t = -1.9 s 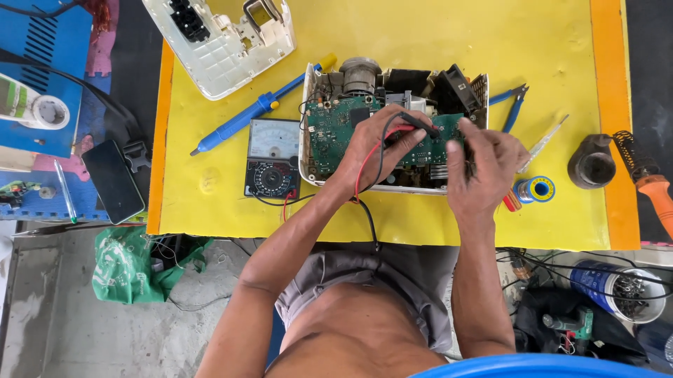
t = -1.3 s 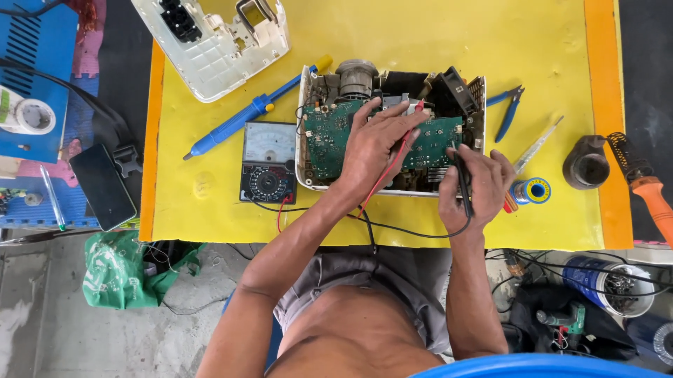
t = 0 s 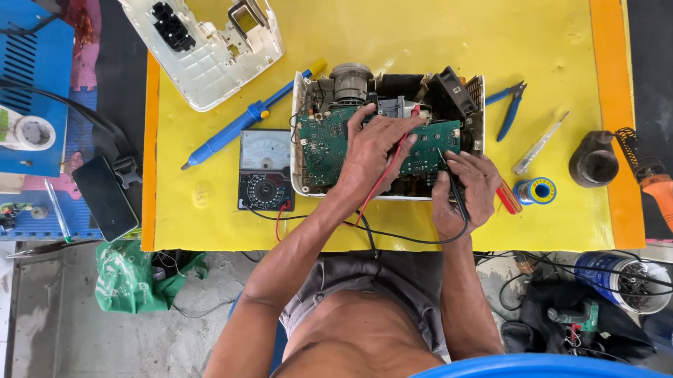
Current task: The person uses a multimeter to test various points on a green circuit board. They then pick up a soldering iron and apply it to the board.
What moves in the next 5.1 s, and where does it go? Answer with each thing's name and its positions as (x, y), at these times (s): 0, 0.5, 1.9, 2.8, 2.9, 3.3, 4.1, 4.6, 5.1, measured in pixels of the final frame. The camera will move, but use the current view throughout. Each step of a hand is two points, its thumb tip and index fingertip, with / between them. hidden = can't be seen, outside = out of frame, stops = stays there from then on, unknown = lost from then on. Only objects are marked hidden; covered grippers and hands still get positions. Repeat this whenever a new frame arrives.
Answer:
right hand: (441, 171)/(446, 166) (447, 173)/(453, 166) (447, 172)/(453, 166) (457, 171)/(464, 168) (456, 171)/(463, 167) (457, 168)/(463, 163) (450, 173)/(454, 164) (447, 172)/(450, 165) (445, 176)/(449, 168)

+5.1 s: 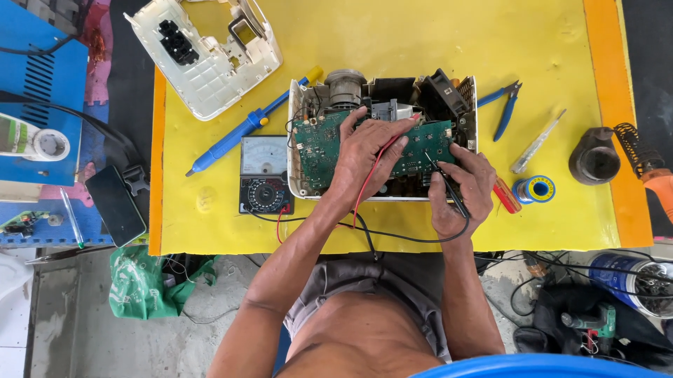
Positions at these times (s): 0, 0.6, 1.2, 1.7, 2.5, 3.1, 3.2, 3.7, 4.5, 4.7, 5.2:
red multimeter probe: (403, 130) (394, 126) (383, 168) (384, 169) (386, 170) (383, 170) (384, 170) (355, 158) (357, 163) (359, 165) (363, 165)
black multimeter probe: (449, 186) (435, 186) (434, 185) (432, 186) (434, 186) (434, 189) (433, 188) (412, 184) (402, 181) stops
left hand: (404, 137)/(414, 120) (396, 132)/(403, 112) (388, 173)/(393, 163) (391, 173)/(396, 163) (391, 174)/(397, 162) (388, 174)/(395, 164) (389, 174)/(395, 162) (354, 163)/(360, 153) (362, 166)/(366, 157) (365, 166)/(367, 157) (369, 167)/(372, 157)
right hand: (434, 174)/(438, 167) (422, 173)/(427, 165) (417, 172)/(423, 163) (417, 171)/(422, 163) (419, 172)/(423, 164) (418, 173)/(423, 165) (419, 172)/(423, 165) (398, 171)/(404, 164) (387, 168)/(393, 161) stops

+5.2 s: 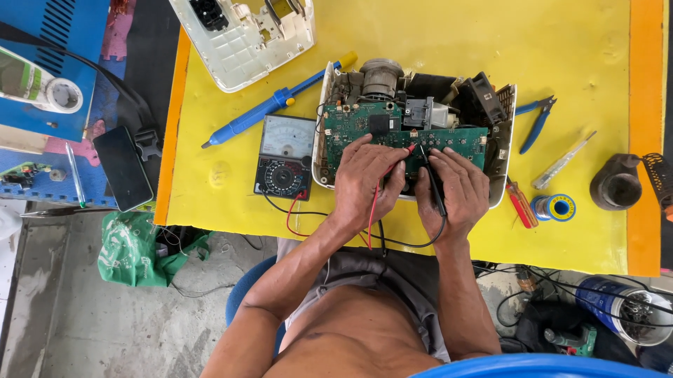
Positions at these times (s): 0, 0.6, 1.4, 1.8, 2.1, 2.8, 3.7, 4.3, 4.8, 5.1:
red multimeter probe: (396, 161) (394, 148) (378, 149) (378, 150) (376, 152) (366, 180) (378, 167) (384, 167) stops
black multimeter probe: (433, 183) (437, 185) (437, 182) (429, 173) (429, 176) (467, 200) (421, 199) stops
left hand: (402, 164)/(407, 154) (394, 155)/(395, 142) (387, 149)/(384, 141) (388, 148)/(389, 141) (387, 150)/(388, 142) (377, 181)/(383, 169) (389, 170)/(392, 156) stops
right hand: (420, 165)/(427, 161) (424, 169)/(429, 162) (421, 164)/(425, 156) (410, 157)/(415, 151) (412, 159)/(414, 154) (455, 182)/(460, 167) (412, 184)/(416, 173) (410, 178)/(410, 172) stops

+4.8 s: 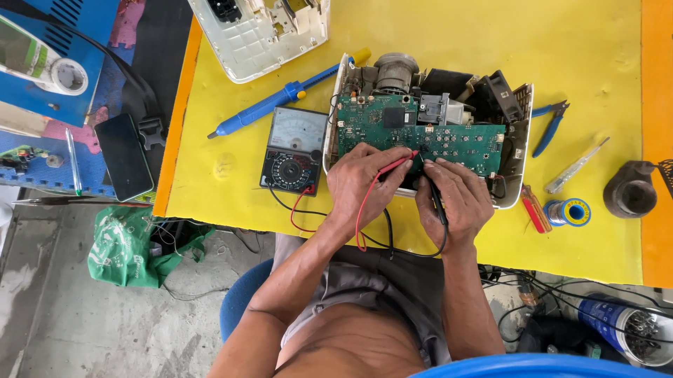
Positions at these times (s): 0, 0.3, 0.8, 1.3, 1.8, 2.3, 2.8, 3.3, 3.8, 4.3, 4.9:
red multimeter probe: (399, 162) (397, 162) (397, 162) (396, 163) (367, 153) (366, 160) stops
black multimeter probe: (434, 191) (435, 193) (435, 192) (435, 193) (436, 193) (422, 182) (418, 174) stops
left hand: (404, 163)/(409, 153) (404, 163)/(409, 153) (403, 163)/(409, 153) (403, 161)/(409, 151) (378, 151)/(378, 140) (377, 158)/(376, 151) (378, 154)/(379, 145) stops
right hand: (423, 174)/(423, 168) (422, 175)/(422, 169) (421, 175)/(421, 169) (420, 176)/(422, 169) (425, 177)/(430, 171) (409, 168)/(416, 165) (403, 164)/(410, 161) (404, 162)/(408, 158) stops

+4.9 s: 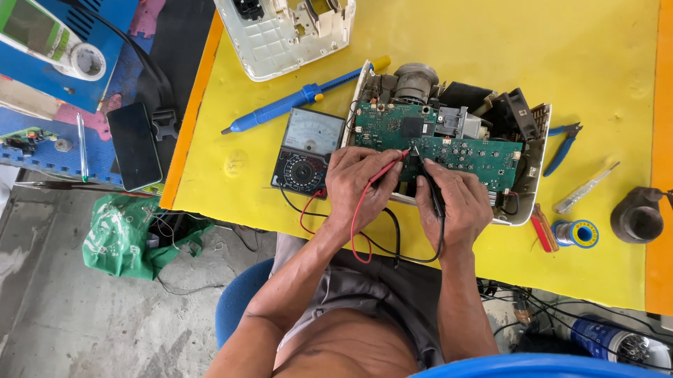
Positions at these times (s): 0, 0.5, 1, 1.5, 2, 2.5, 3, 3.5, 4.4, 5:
red multimeter probe: (389, 166) (388, 166) (382, 172) stops
black multimeter probe: (432, 186) (431, 188) (433, 199) (425, 205) (425, 202) (425, 202) (429, 204) (427, 200) stops
left hand: (398, 163)/(397, 154) (397, 163)/(398, 154) (393, 168)/(396, 162) (392, 171)/(396, 166) stops
right hand: (421, 175)/(425, 167) (423, 176)/(424, 167) (420, 185)/(426, 176) (408, 186)/(411, 183) (409, 181)/(412, 182) (412, 183)/(413, 183) (412, 184)/(415, 182) (410, 181)/(416, 179) stops

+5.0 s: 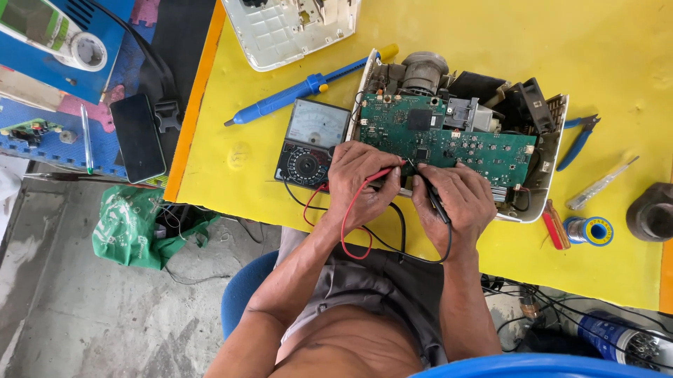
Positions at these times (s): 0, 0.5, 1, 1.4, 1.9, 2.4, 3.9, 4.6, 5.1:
red multimeter probe: (385, 171) (383, 170) (385, 171) (385, 171) (382, 172) (361, 158) stops
black multimeter probe: (432, 193) (434, 196) (432, 196) (430, 197) (430, 199) (411, 177) stops
left hand: (397, 167)/(400, 163) (395, 166)/(400, 161) (396, 166)/(401, 162) (397, 166)/(400, 164) (393, 168)/(398, 162) (371, 154)/(372, 146) (369, 153)/(370, 145) stops
right hand: (415, 173)/(420, 172) (416, 175)/(423, 172) (413, 176)/(419, 174) (414, 175)/(418, 174) (414, 176)/(417, 174) (394, 162)/(401, 157) (392, 160)/(396, 151) (393, 158)/(399, 155) (393, 163)/(397, 160)

